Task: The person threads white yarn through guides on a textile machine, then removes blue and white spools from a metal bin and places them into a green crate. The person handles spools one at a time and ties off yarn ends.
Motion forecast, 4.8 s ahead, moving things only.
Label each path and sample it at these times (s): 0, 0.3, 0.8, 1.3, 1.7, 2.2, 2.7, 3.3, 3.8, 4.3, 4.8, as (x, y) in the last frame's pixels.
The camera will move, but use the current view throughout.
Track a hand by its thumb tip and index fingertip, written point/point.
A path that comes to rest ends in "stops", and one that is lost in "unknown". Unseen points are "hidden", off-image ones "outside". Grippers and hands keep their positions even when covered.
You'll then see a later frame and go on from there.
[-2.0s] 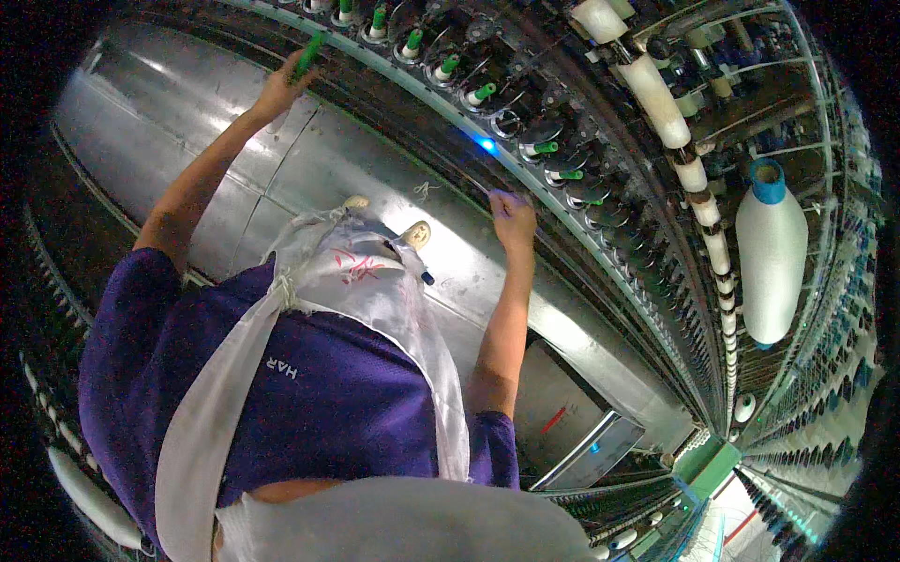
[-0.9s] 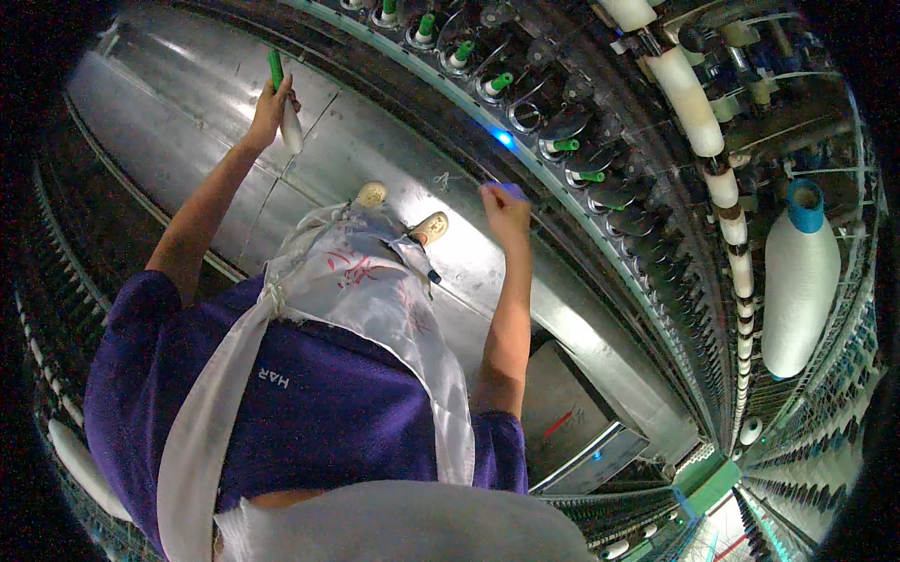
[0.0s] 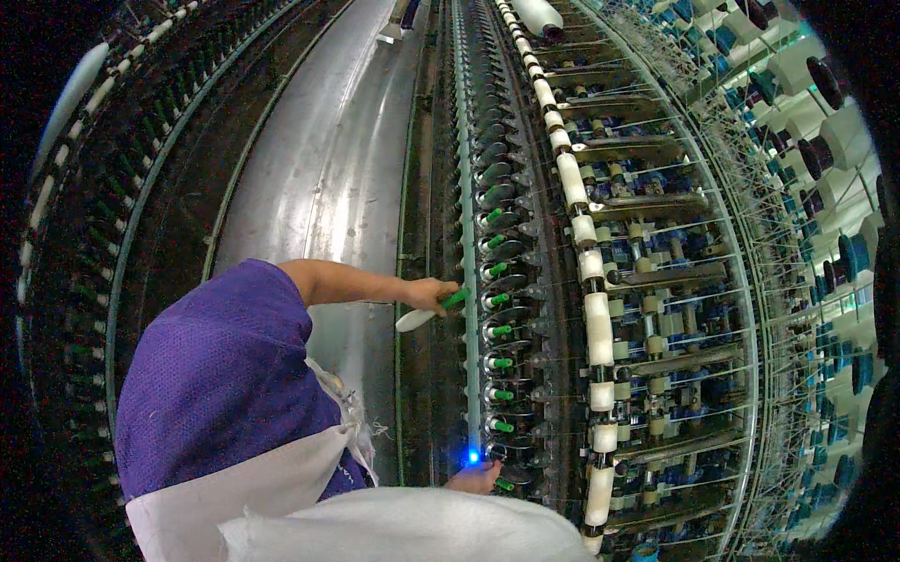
green bobbin with white yarn: (433, 309) (468, 370) (536, 446) (504, 446) hidden hidden hidden hidden hidden hidden hidden
rod with white rollers: (598, 327) (598, 327) (598, 327) (598, 327) (598, 327) (591, 491) (494, 472) (496, 466) hidden hidden hidden
left hand: (442, 321)/(458, 299) (468, 377)/(481, 374) (528, 451)/(548, 446) (499, 451)/(515, 440) (500, 461)/(522, 458) (590, 519)/(607, 523) (503, 467)/(529, 480) (510, 463)/(528, 479) (618, 475)/(635, 482) (466, 524)/(481, 539) outside
right hand: (485, 464)/(491, 462) (482, 478)/(488, 469) (541, 469)/(538, 461) (600, 514)/(595, 503) (573, 491)/(568, 486) (520, 471)/(520, 471) (616, 468)/(629, 471) (525, 542)/(523, 544) (340, 533)/(350, 534) unknown

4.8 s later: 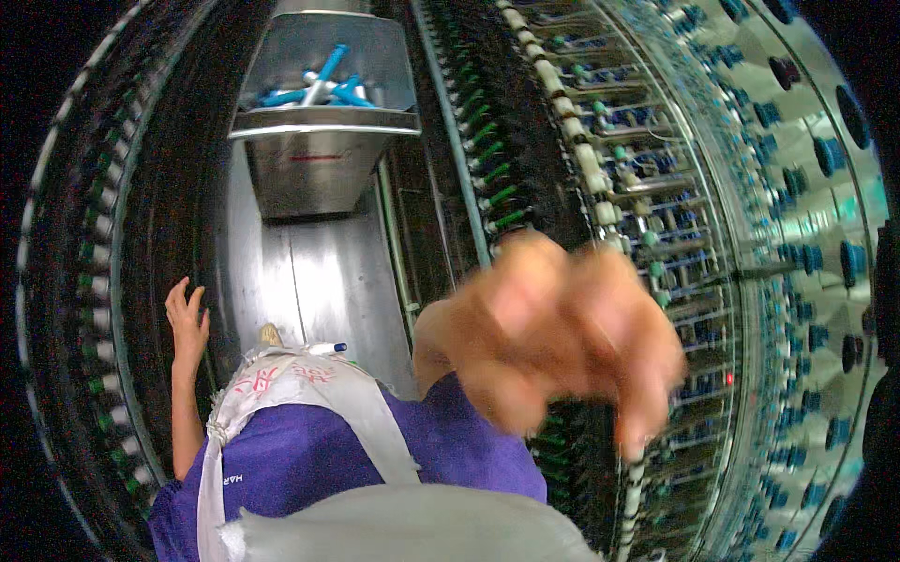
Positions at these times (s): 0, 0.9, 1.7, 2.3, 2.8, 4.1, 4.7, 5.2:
metal cart of blue and white spools: (323, 115) (351, 73) (393, 63) (441, 56) stops
white yarn strand: hidden hidden hidden (633, 174) (634, 173) (645, 161) (616, 149) (640, 149)
left hand: (199, 312)/(197, 289) (261, 157)/(280, 122) (251, 160)/(274, 125) (246, 161)/(269, 126) (245, 163)/(269, 125) (307, 103)/(314, 96) (614, 148)/(614, 148) (632, 127)/(634, 138)
right hand: (510, 411)/(631, 404) (364, 158)/(363, 132) (639, 173)/(642, 172) (633, 180)/(634, 172) (635, 173)/(636, 172) (651, 166)/(652, 164) (617, 153)/(619, 151) (646, 165)/(648, 163)

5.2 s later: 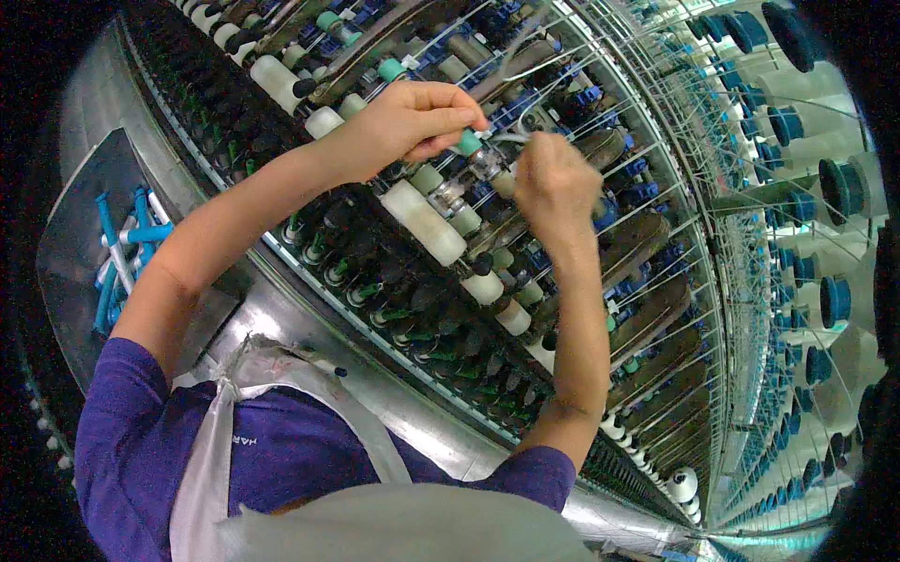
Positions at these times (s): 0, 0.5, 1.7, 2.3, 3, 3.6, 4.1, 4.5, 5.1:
white yarn strand: (506, 136) (539, 133) (569, 129) (503, 95) (497, 99) (486, 115) stops
left hand: (473, 113)/(486, 130) (542, 134)/(519, 135) (477, 131)/(483, 123) (457, 125)/(454, 121) (461, 129)/(460, 122) (229, 193)/(243, 170) (214, 376)/(219, 365) (220, 363)/(224, 346) (211, 362)/(218, 351)
right hand: (528, 149)/(532, 143) (538, 141)/(537, 134) (591, 138)/(595, 136) (517, 105)/(514, 102) (505, 113)/(501, 106) (496, 117)/(493, 117) (497, 123)/(498, 122) stops

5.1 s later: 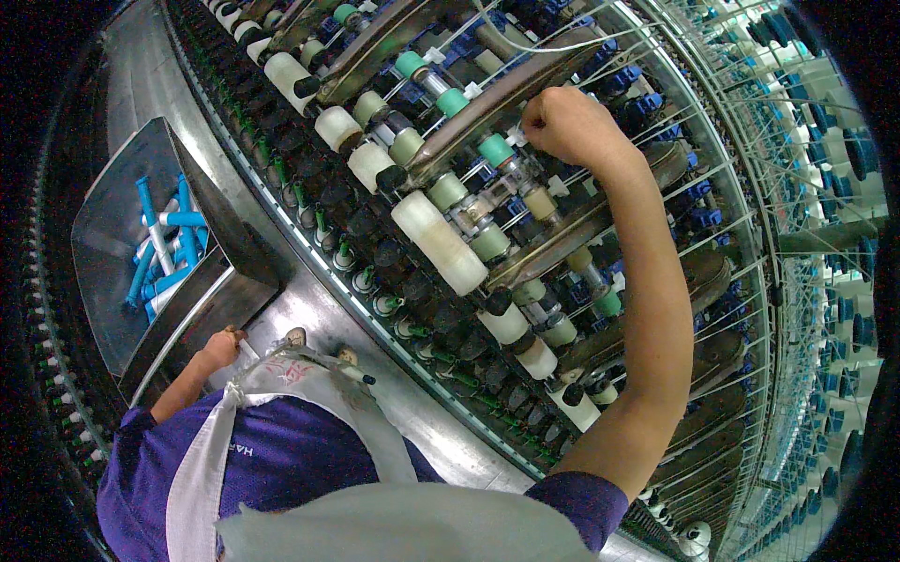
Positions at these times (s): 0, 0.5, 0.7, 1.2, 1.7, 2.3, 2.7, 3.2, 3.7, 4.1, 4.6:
white yarn strand: (526, 126) (528, 127) (532, 130) (532, 136) (528, 139) (534, 135) (542, 128) (426, 236) (566, 123) (552, 142) (489, 148)
left hand: (235, 349)/(244, 339) (233, 354)/(242, 344) (232, 352)/(241, 342) (227, 353)/(236, 344) (229, 353)/(236, 345) (225, 353)/(233, 344) (229, 354)/(237, 343) (402, 265)/(426, 220) (521, 149)/(533, 142) (509, 164)/(517, 148) (478, 113)/(483, 128)
right hand: (535, 130)/(535, 127) (538, 133)/(534, 122) (544, 138)/(538, 119) (536, 141)/(536, 131) (531, 142)/(535, 134) (538, 134)/(544, 127) (543, 121)/(547, 132) (426, 233)/(421, 229) (578, 247)/(585, 221) (594, 170)/(594, 129) (504, 153)/(506, 157)

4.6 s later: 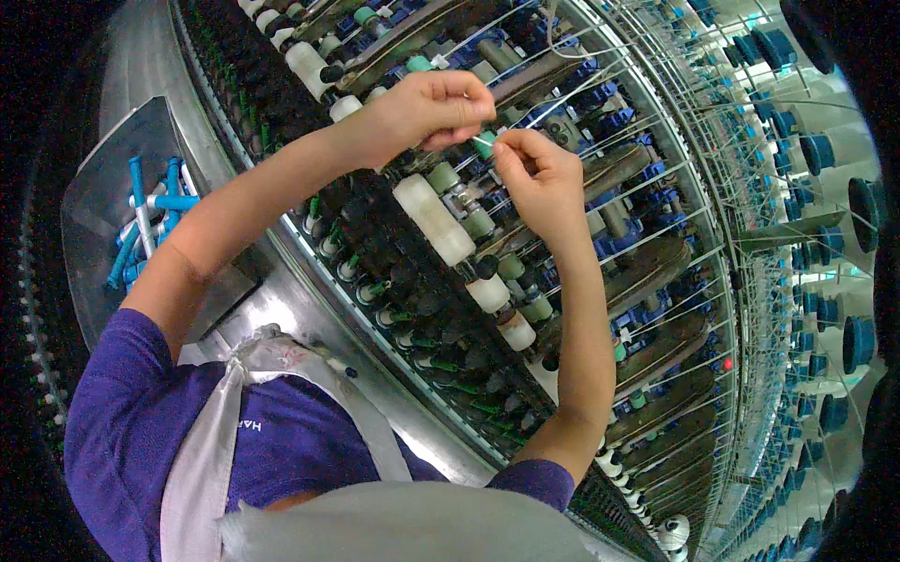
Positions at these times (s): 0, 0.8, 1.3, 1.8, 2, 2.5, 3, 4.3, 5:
metal cart of blue and white spools: (143, 228) (143, 228) (143, 228) (143, 228) (143, 228) (143, 228) (143, 228) (141, 247) (117, 222)
white yarn strand: (485, 140) (545, 114) (536, 117) (514, 123) (510, 132) (515, 131) (530, 138) hidden hidden
left hand: (480, 111)/(482, 124) (452, 95)/(442, 88) (383, 138)/(381, 130) (351, 162)/(344, 154) (303, 197)/(294, 191) (223, 382)/(217, 383) (226, 373)/(224, 368) (144, 356)/(118, 320) (129, 341)/(110, 301)
right hand: (498, 145)/(498, 150) (560, 113)/(561, 113) (536, 125)/(537, 122) (518, 133)/(520, 131) (515, 135)/(516, 136) (517, 128)/(518, 129) (523, 130)/(528, 132) (227, 305)/(189, 271) (179, 247)/(168, 233)

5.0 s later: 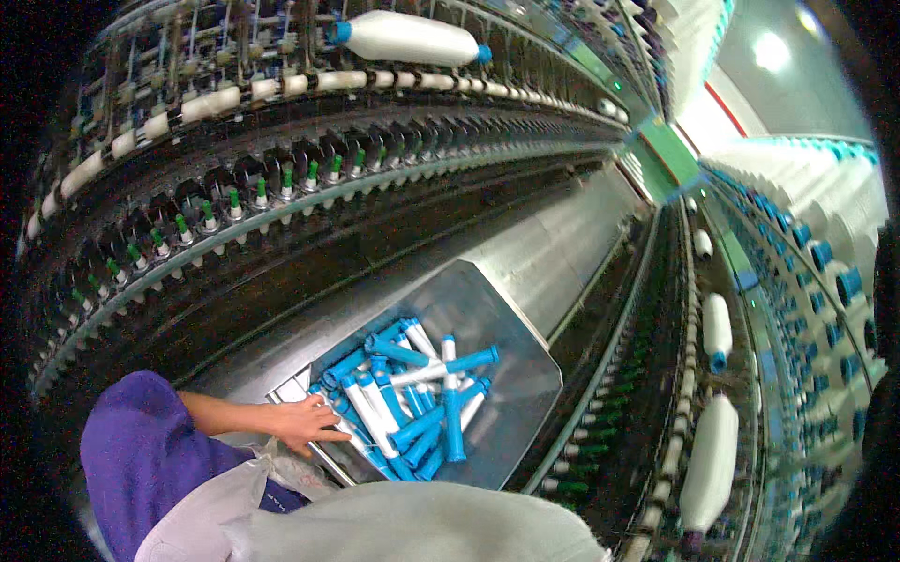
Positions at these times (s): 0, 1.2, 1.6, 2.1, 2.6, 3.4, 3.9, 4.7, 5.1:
metal cart of blue and white spools: (422, 386) (441, 365) (450, 352) (483, 270) (499, 257) (523, 236) (532, 228) (542, 210) (547, 210)
left hand: (309, 453)/(350, 437) (353, 360)/(395, 338) (379, 359)/(417, 331) (462, 247)/(485, 234) (485, 232)/(503, 223) (515, 215)/(527, 208) (526, 208)/(535, 204) (543, 191)/(549, 189) (547, 193)/(553, 190)
right hand: (410, 512)/(422, 496) (442, 453)/(467, 416) (470, 434)/(490, 399) (513, 299)/(525, 278) (525, 274)/(535, 258) (548, 245)/(552, 234) (555, 229)/(558, 222) (561, 212)/(564, 206) (565, 211)/(567, 206)

